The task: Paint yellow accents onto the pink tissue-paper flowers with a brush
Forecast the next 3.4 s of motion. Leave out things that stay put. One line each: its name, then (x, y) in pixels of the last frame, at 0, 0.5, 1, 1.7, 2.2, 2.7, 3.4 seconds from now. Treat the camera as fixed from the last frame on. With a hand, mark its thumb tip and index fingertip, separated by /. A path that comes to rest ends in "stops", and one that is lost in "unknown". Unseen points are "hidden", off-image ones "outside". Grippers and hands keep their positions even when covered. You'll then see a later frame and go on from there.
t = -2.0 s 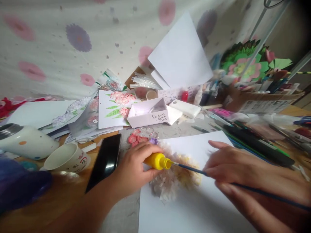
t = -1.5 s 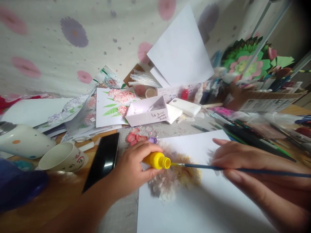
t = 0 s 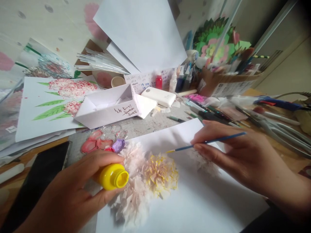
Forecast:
thin blue paintbrush: (207, 142) (209, 144) (215, 149) (216, 151) (218, 153) (219, 155) (212, 151)
left hand: (117, 180)/(117, 164) (118, 180)/(117, 164) (118, 180)/(117, 164) (121, 180)/(118, 164) (123, 179)/(119, 164) (123, 179)/(119, 164) (120, 180)/(119, 164)
right hand: (196, 145)/(198, 148) (197, 146)/(198, 148) (199, 149)/(199, 155) (199, 151)/(199, 157) (199, 152)/(198, 159) (201, 155)/(199, 162) (197, 152)/(195, 158)

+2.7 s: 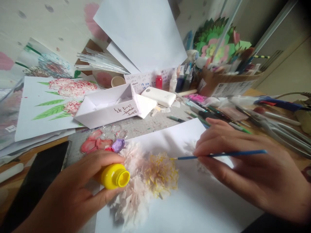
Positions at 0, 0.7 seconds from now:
thin blue paintbrush: (219, 155) (212, 151)

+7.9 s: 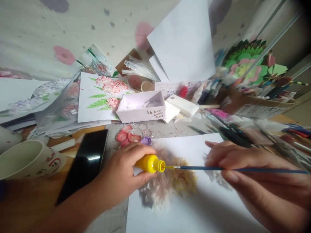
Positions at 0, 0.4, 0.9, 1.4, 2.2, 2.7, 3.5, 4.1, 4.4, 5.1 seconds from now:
small yellow paint bottle: (149, 163) (151, 164) (145, 157) (145, 158) (146, 158) (147, 159) (144, 159) (141, 159) (144, 158) (147, 159)
thin blue paintbrush: (237, 170) (231, 166) (221, 149) (206, 146) (207, 146) (207, 151) (211, 152) (213, 152) stops
left hand: (150, 169)/(156, 156) (151, 171)/(155, 158) (148, 162)/(152, 153) (146, 161)/(151, 152) (145, 162)/(151, 153) (146, 164)/(151, 154) (148, 163)/(150, 152) (146, 163)/(145, 150) (148, 163)/(149, 152) (149, 164)/(152, 153)
right hand: (214, 176)/(217, 176) (217, 169)/(219, 169) (216, 151)/(217, 150) (200, 146)/(202, 151) (202, 145)/(203, 148) (200, 151)/(202, 157) (204, 152)/(205, 156) (205, 151)/(205, 155) (205, 152)/(205, 157) (208, 156)/(209, 157)

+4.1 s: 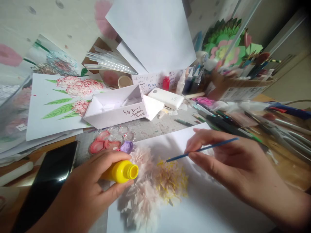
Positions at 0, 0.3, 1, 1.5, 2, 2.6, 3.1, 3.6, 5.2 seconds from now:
small yellow paint bottle: (121, 172) (122, 171) (125, 171) (129, 170) (129, 170) (129, 171) (129, 171) (130, 170) (129, 174)
thin blue paintbrush: (198, 151) (197, 152) (200, 152) (197, 159) (203, 178) (208, 184) (208, 185) (206, 187) (226, 182)
left hand: (127, 175)/(124, 159) (129, 176)/(128, 161) (129, 177)/(130, 164) (130, 178)/(132, 165) stops
right hand: (189, 152)/(189, 157) (189, 153)/(190, 160) (194, 156)/(196, 157) (189, 163)/(189, 164) (191, 179)/(185, 185) (192, 184)/(184, 191) (191, 185)/(185, 190) (189, 182)/(183, 190) (214, 187)/(216, 188)

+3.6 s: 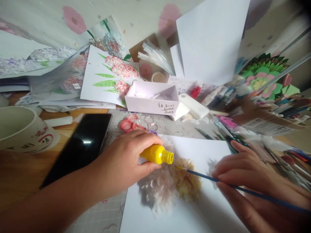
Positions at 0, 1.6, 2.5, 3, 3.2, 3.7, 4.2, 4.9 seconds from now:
thin blue paintbrush: (242, 189) (269, 190) (232, 170) (227, 169) (224, 169) (226, 174) (227, 172) (236, 178)
right hand: (219, 181)/(218, 185) (252, 191)/(259, 191) (221, 170)/(225, 177) (216, 167)/(219, 172) (214, 167)/(218, 174) (214, 174)/(217, 178) (216, 173)/(217, 175) (222, 178)/(226, 184)

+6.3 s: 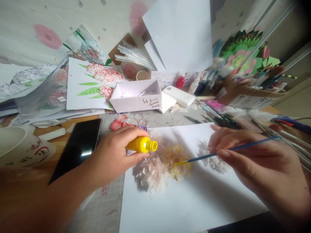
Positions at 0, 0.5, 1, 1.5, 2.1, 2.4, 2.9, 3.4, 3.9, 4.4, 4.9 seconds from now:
thin blue paintbrush: (226, 151) (228, 169) (222, 166) (221, 168) (215, 166) (217, 168) (222, 169) (228, 175) (223, 172) (222, 176) (222, 168)
right hand: (215, 153)/(221, 159) (212, 172)/(219, 176) (208, 168)/(214, 172) (206, 172)/(213, 174) (203, 171)/(208, 173) (205, 172)/(210, 176) (205, 175)/(212, 177) (207, 179)/(214, 184) (203, 177)/(211, 181) (201, 180)/(208, 185) (202, 172)/(210, 177)

